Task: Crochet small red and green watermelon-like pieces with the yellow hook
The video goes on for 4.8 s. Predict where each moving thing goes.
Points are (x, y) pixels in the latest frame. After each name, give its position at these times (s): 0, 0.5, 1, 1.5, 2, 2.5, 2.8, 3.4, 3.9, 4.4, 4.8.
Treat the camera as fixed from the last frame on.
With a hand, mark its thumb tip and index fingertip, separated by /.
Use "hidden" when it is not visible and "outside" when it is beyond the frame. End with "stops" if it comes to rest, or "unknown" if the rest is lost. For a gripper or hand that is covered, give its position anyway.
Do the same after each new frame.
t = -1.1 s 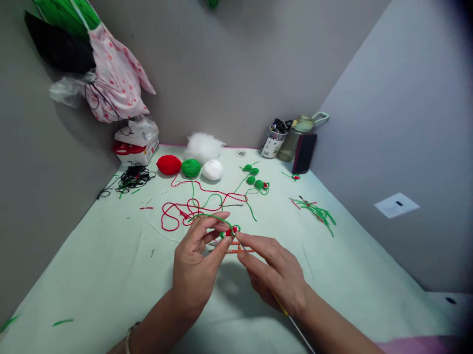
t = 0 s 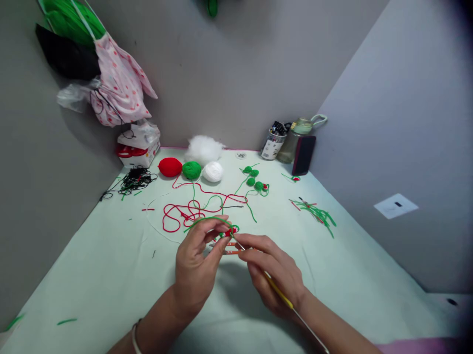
yellow crochet hook: (278, 290) (282, 284) (277, 275) (259, 295) (270, 276) (253, 294) (271, 262) (266, 278) (277, 276) (276, 278) (274, 288)
red and green crochet watermelon piece: (228, 232) (229, 232) (229, 231) (227, 229) (226, 230) (227, 233) (224, 231) (228, 238) (239, 245) (238, 249) (239, 250)
left hand: (224, 235)/(224, 226) (223, 234)/(231, 229) (223, 232)/(234, 227) (226, 231)/(226, 223) (230, 232)/(227, 223) (231, 234)/(226, 221) (228, 233)/(222, 222) (228, 240)/(225, 225) (240, 246)/(228, 212) (200, 208)/(218, 219) (228, 247)/(223, 244)
right hand: (255, 262)/(238, 261) (256, 257)/(239, 258) (251, 250)/(237, 249) (242, 261)/(227, 249) (248, 252)/(231, 249) (243, 262)/(224, 255) (243, 247)/(239, 244) (242, 249)/(235, 251) (250, 251)/(250, 250) (248, 255)/(246, 258) (250, 260)/(247, 261)

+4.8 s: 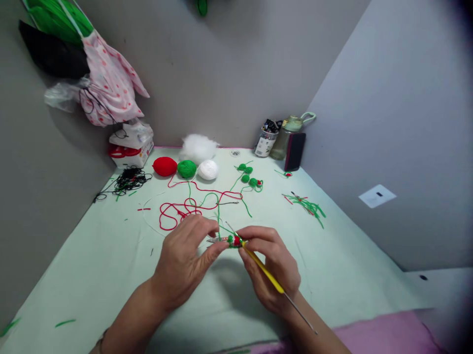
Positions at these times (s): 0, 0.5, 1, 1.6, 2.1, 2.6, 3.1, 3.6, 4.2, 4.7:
yellow crochet hook: (268, 272) (267, 275) (260, 279) (273, 275) (270, 288) (274, 282) (267, 289) (281, 289) (291, 278) (282, 238)
red and green crochet watermelon piece: (235, 241) (233, 240) (229, 239) (228, 241) (229, 241) (228, 241) (227, 239) (231, 246) (220, 242) (221, 242)
left hand: (224, 239)/(219, 236) (230, 241)/(236, 240) (234, 240)/(227, 243) (224, 242)/(229, 243) (226, 244)/(227, 247) (232, 245)/(226, 249) (223, 241)/(228, 241) (235, 250)/(226, 253) (222, 244)/(219, 247) (223, 247)/(222, 247)
right hand: (245, 250)/(242, 250) (244, 251)/(239, 253) (243, 253)/(234, 253) (243, 252)/(232, 247) (241, 253)/(228, 247) (245, 258)/(235, 249) (245, 259)/(233, 248) (247, 265)/(237, 253) (252, 263)/(239, 254) (264, 241)/(254, 243)

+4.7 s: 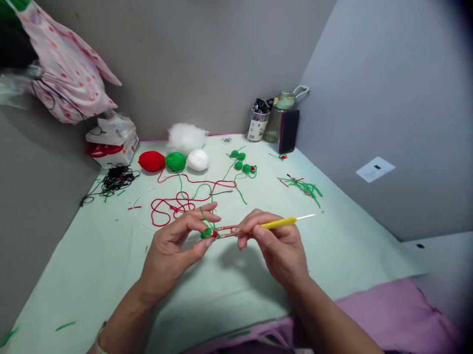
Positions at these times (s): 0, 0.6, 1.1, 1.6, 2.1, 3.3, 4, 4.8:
yellow crochet hook: (272, 224) (272, 220) (275, 225) (276, 225) (270, 227) (266, 269) (266, 286) (281, 247)
red and green crochet watermelon piece: (210, 234) (230, 233) (227, 236) (233, 237) (237, 238) (229, 236) (233, 237) (217, 237)
left hand: (213, 238)/(211, 239) (233, 234)/(235, 232) (219, 221)/(229, 216) (231, 236)/(226, 216) (224, 219)/(224, 214) (231, 224)/(218, 200) (231, 229)/(220, 203) (221, 233)/(215, 202)
right hand: (253, 229)/(243, 232) (254, 219)/(242, 222) (249, 227)/(237, 234) (251, 226)/(238, 233) (240, 228)/(234, 230) (237, 241)/(220, 234) (237, 250)/(224, 241) (246, 239)/(232, 238)

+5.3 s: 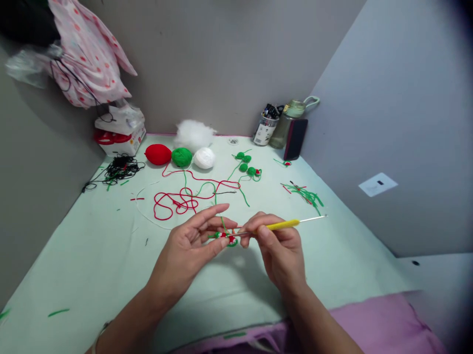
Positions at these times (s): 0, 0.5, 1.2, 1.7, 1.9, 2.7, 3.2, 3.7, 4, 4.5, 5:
yellow crochet hook: (279, 225) (282, 266) (283, 247) (286, 235) (286, 235) (285, 239) (285, 239) (280, 226) (286, 266) (297, 258) (293, 224)
red and green crochet watermelon piece: (226, 238) (232, 236) (233, 236) (235, 232) (236, 234) (234, 234) (235, 235) (238, 235) (234, 228) (241, 234) (233, 240)
left hand: (232, 236)/(228, 207) (238, 233)/(226, 203) (230, 223)/(228, 207) (232, 227)/(237, 224) (236, 227)/(243, 219) (234, 227)/(229, 217) (230, 222)/(226, 230) (224, 213)/(227, 227) (222, 208)/(224, 222) (237, 213)/(232, 225) (236, 215)/(228, 229)
right hand: (260, 228)/(248, 232) (244, 242)/(231, 237) (250, 234)/(237, 232) (257, 227)/(247, 228) (257, 228)/(246, 230) (253, 231)/(240, 231) (252, 231)/(242, 230) (257, 226)/(247, 228) (248, 238)/(236, 233) (256, 239)/(248, 231) (273, 223)/(262, 229)

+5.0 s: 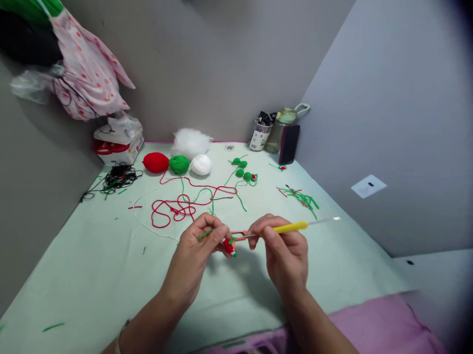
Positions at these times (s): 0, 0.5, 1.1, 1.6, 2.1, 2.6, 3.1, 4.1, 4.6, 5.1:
yellow crochet hook: (285, 228) (277, 277) (278, 284) (293, 241) (284, 222) (284, 240) (287, 241) (287, 228) (289, 260) (277, 281)
red and green crochet watermelon piece: (228, 246) (235, 248) (234, 242) (227, 243) (225, 250) (242, 251) (232, 246) (220, 247) (237, 256) (230, 253)
left hand: (231, 221)/(224, 235) (237, 226)/(226, 236) (235, 220)/(226, 232) (230, 216)/(220, 230) (235, 223)/(223, 236) (239, 228)/(233, 237) (223, 219)/(225, 231) (230, 221)/(222, 233) (236, 228)/(233, 239) (228, 223)/(225, 236)
right hand: (266, 228)/(256, 234) (242, 247)/(233, 241) (245, 249)/(236, 240) (263, 236)/(251, 235) (270, 221)/(261, 230) (256, 236)/(246, 237) (256, 237)/(242, 239) (268, 226)/(258, 231) (251, 240)/(241, 239) (246, 247)/(235, 241)

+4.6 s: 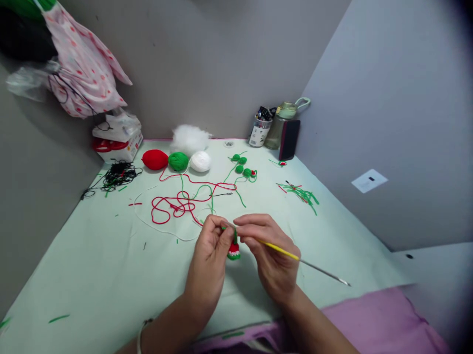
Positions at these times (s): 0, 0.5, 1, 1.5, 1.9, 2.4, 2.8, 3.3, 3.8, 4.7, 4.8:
yellow crochet hook: (284, 252) (273, 272) (287, 233) (285, 229) (288, 227) (282, 232) (276, 226) (274, 229) (280, 259) (278, 216) (278, 209)
red and green crochet watermelon piece: (234, 250) (227, 246) (218, 237) (228, 235) (225, 235) (226, 237) (232, 237) (231, 235) (232, 242) (230, 252) (231, 251)
left hand: (233, 222)/(230, 233) (225, 217)/(222, 231) (220, 208)/(216, 223) (231, 219)/(222, 221) (229, 220)/(217, 223) (228, 221)/(217, 222) (232, 226)/(220, 218) (221, 213)/(219, 225) (222, 212)/(220, 226) (228, 218)/(223, 229) (233, 225)/(225, 229)
right hand: (247, 233)/(237, 232) (242, 241)/(231, 234) (256, 226)/(245, 225) (256, 221)/(248, 220) (262, 222)/(251, 222) (254, 226)/(242, 227) (249, 224)/(238, 228) (248, 225)/(236, 230) (243, 239)/(233, 235) (263, 216)/(255, 230) (265, 211)/(260, 227)

